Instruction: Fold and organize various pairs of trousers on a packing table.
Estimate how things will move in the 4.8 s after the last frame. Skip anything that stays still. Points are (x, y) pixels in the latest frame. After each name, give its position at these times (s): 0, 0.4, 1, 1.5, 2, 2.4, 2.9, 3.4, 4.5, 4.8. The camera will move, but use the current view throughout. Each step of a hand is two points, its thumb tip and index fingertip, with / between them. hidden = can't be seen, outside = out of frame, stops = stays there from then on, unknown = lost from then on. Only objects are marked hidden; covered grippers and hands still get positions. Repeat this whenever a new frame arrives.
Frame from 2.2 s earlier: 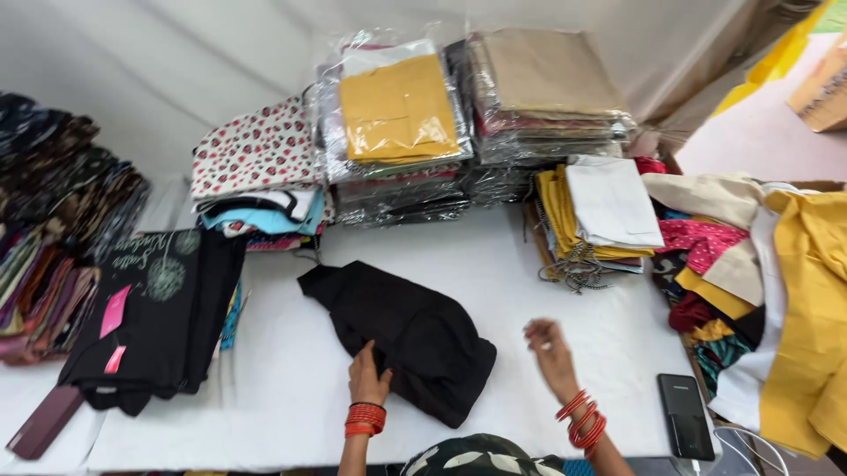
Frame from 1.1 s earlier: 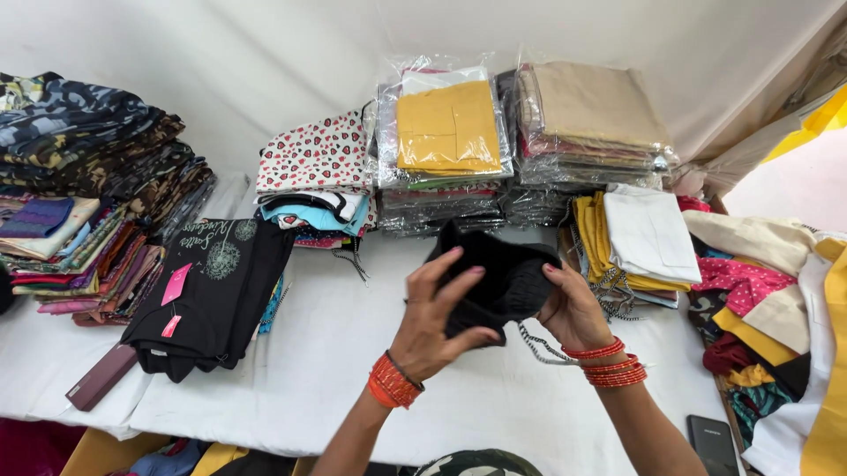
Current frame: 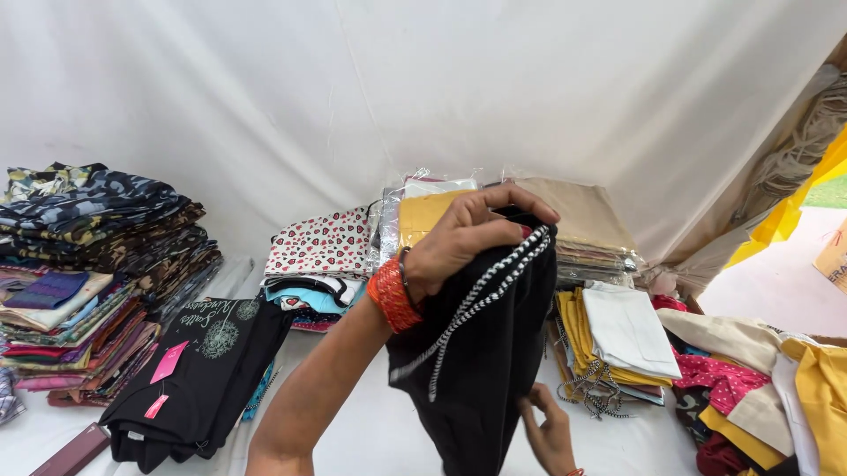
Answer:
black drawstring trousers: (476, 350) (469, 340) (474, 407) (471, 402) (448, 382) (449, 382) (451, 347) (458, 378) (466, 418) (471, 417)
left hand: (522, 236)/(547, 220) (414, 185)/(411, 168) outside/(528, 449) outside/(507, 428) (363, 371)/(349, 359) (364, 357)/(330, 328) (279, 276)/(270, 260) (252, 251)/(251, 232) (334, 357)/(319, 343) (343, 378)/(314, 371)
right hand: (523, 399)/(524, 385) (566, 382)/(564, 364) (557, 446)/(563, 440) (507, 461)/(506, 458) (545, 430)/(568, 405) (551, 456)/(573, 435) (693, 346)/(678, 356) (731, 329)/(702, 323) (641, 393)/(641, 392) (637, 411)/(642, 412)

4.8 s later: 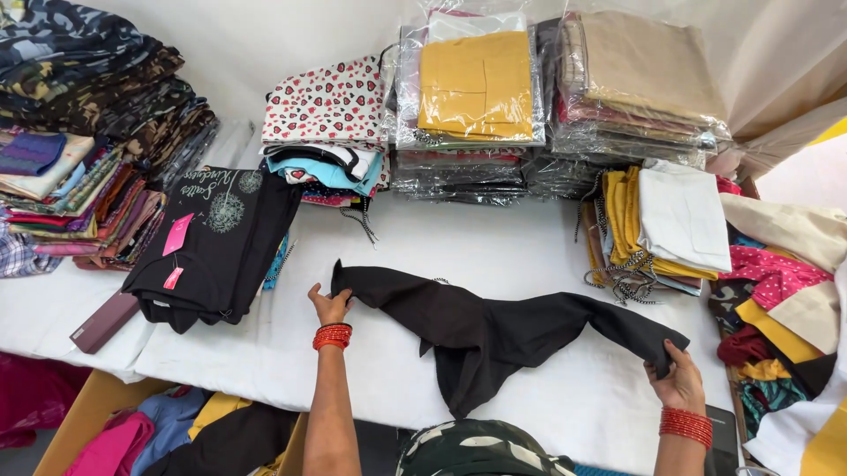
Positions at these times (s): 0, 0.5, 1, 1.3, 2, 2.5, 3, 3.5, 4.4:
black drawstring trousers: (484, 337) (485, 333) (477, 343) (477, 373) (480, 371) (457, 360) (490, 330) (495, 339) (579, 337)
left hand: (350, 292)/(320, 284) (458, 377)/(425, 348) (419, 397)/(418, 385) (399, 426)/(395, 413) (401, 415)/(399, 409) (354, 376)/(338, 371) (502, 399)/(482, 357) (551, 428)/(556, 415) (408, 280)/(406, 281)
right hand: (665, 341)/(669, 341) (658, 341)/(665, 335) (675, 353)/(688, 345) (663, 363)/(682, 352) (648, 375)/(662, 371) (648, 350)/(669, 336) (643, 344)/(654, 337) (573, 379)/(577, 342) (708, 367)/(712, 345)

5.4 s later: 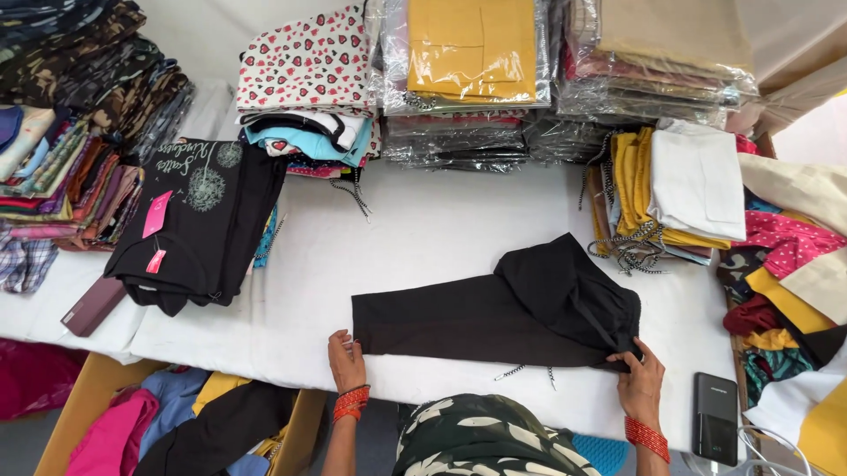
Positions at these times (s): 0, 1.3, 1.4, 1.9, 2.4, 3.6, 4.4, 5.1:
black drawstring trousers: (516, 315) (516, 316) (517, 316) (513, 314) (493, 302) (499, 293) (638, 257) (561, 266)
left hand: (355, 343)/(346, 331) (337, 316)/(328, 313) (338, 313)/(328, 311) (328, 289)/(309, 290) (264, 287)/(263, 275) (291, 258)/(289, 239) (582, 370)/(649, 266) (642, 96)/(610, 80)
right hand: (627, 378)/(611, 356) (629, 381)/(611, 360) (629, 382)/(612, 360) (626, 357)/(637, 337) (669, 282)/(647, 276) (676, 276)/(656, 264) (704, 178)/(725, 110) (593, 304)/(640, 239)

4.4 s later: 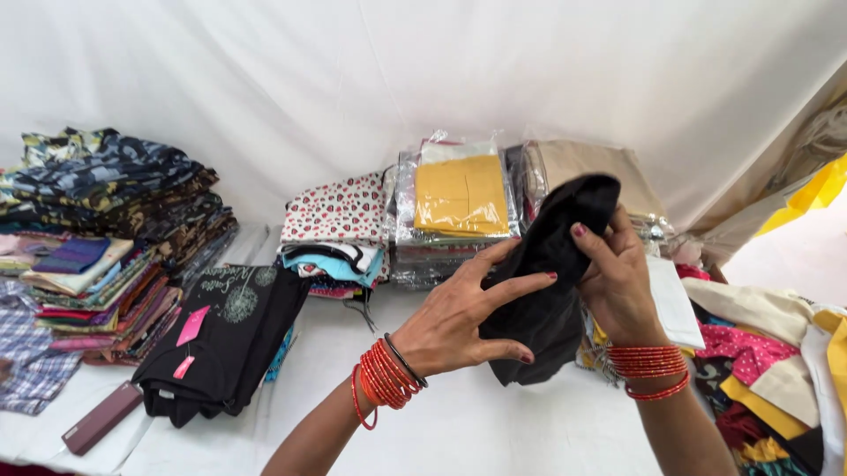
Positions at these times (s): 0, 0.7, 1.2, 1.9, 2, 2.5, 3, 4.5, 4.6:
black drawstring trousers: (549, 278) (513, 300) (526, 268) (534, 262) (540, 262) (559, 273) (522, 264) (481, 388) (484, 391)
left hand: (526, 354)/(547, 271) (537, 193)/(523, 188) (541, 147)/(527, 132) (569, 170)/(558, 133) (568, 166)/(551, 129) (586, 188)/(591, 117) (491, 149)/(505, 146) (368, 400)/(356, 383) (366, 401)/(355, 381)
right hand: (578, 233)/(582, 199) (544, 337)/(568, 289) (535, 377)/(574, 349) (535, 369)/(561, 344) (541, 368)/(561, 345) (546, 381)/(562, 360) (547, 393)/(549, 378) (617, 426)/(634, 419) (625, 420)/(640, 411)

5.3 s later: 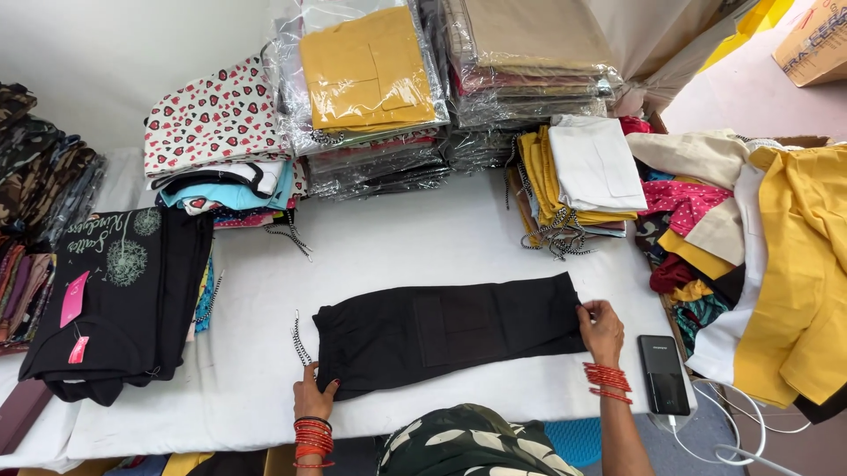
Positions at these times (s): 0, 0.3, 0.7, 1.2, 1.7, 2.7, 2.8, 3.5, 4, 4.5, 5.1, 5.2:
left hand: (336, 383)/(315, 365) (328, 379)/(315, 362) (328, 380)/(313, 363) (335, 326)/(329, 306) (339, 313)/(343, 308) (395, 379)/(364, 346) (383, 383)/(352, 351) (431, 322)/(429, 298) (383, 306)/(368, 283) (394, 309)/(378, 284) (364, 374)/(348, 349) (362, 375)/(346, 350)
right hand: (580, 307)/(588, 307) (594, 309)/(599, 306) (589, 332)/(592, 326) (566, 299)/(585, 300) (569, 294)/(580, 293) (550, 300)/(565, 273) (558, 299)/(573, 274) (436, 336)/(438, 304) (559, 278)/(580, 258) (549, 282)/(578, 264) (565, 315)/(593, 297) (570, 317)/(598, 300)

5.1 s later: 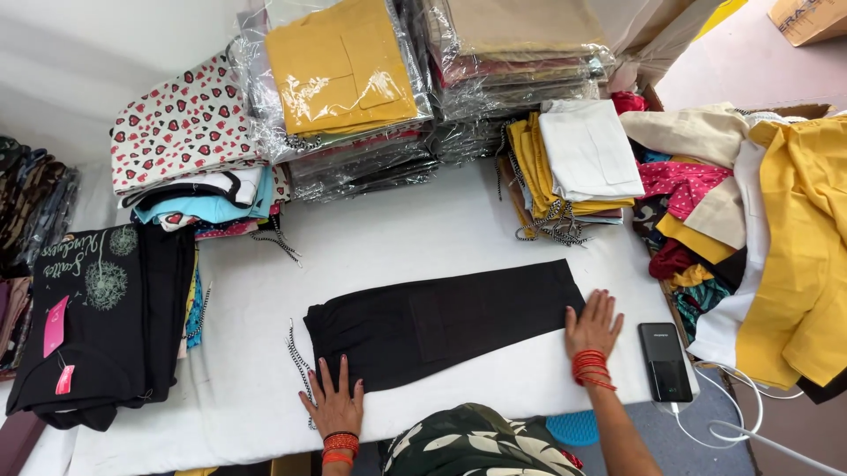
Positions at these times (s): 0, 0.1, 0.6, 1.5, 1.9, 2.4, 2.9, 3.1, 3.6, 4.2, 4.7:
black drawstring trousers: (441, 323) (441, 323) (439, 325) (414, 341) (419, 335) stops
left hand: (361, 381)/(342, 356) (359, 382)/(341, 358) (359, 383)/(340, 360) (361, 398)/(347, 391) (354, 395)/(347, 407) (358, 395)/(348, 401) (426, 324)/(423, 305) (420, 309)/(412, 296) (382, 310)/(386, 303) (376, 352)/(368, 340) (383, 355)/(371, 344)
right hand: (562, 307)/(590, 286) (568, 308)/(596, 289) (568, 306)/(583, 303) (364, 370)/(353, 339) (438, 334)/(439, 302) (549, 286)/(568, 261) (555, 300)/(581, 278) (501, 327)/(503, 297) (437, 316)/(436, 282) (427, 327)/(414, 301) (388, 312)/(369, 296)

